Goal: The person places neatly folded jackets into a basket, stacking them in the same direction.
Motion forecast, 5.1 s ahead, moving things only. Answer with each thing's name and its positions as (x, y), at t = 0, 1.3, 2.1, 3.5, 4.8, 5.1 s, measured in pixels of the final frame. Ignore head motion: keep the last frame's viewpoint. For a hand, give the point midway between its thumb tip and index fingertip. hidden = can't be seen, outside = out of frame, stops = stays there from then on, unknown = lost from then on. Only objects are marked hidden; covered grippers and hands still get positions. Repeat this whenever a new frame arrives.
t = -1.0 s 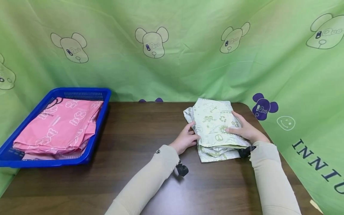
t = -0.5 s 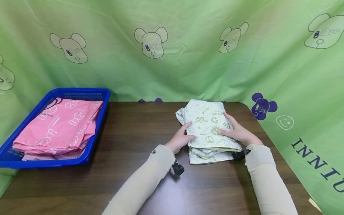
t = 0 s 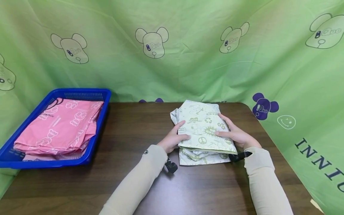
folded white jacket with green print: (203, 130) (183, 129) (173, 124) (152, 112) (119, 111) (106, 109)
left hand: (197, 129) (177, 127) (167, 121) (137, 108) (101, 109) (88, 107)
right hand: (227, 123) (210, 128) (202, 124) (185, 115) (153, 112) (143, 113)

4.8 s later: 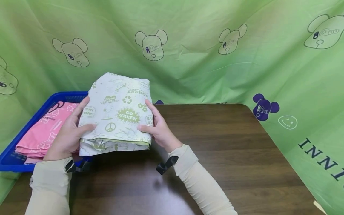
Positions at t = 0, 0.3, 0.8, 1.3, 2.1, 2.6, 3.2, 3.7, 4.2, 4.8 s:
folded white jacket with green print: (118, 112) (106, 111) (88, 111) (73, 117) (65, 120) (65, 124) stops
left hand: (101, 111) (88, 109) (68, 109) (55, 112) (50, 113) (51, 121) (53, 123) (50, 123) (42, 127) (61, 120)
right hand: (152, 113) (142, 114) (125, 116) (110, 121) (96, 125) (93, 132) (94, 132) (97, 131) (100, 133) (115, 132)

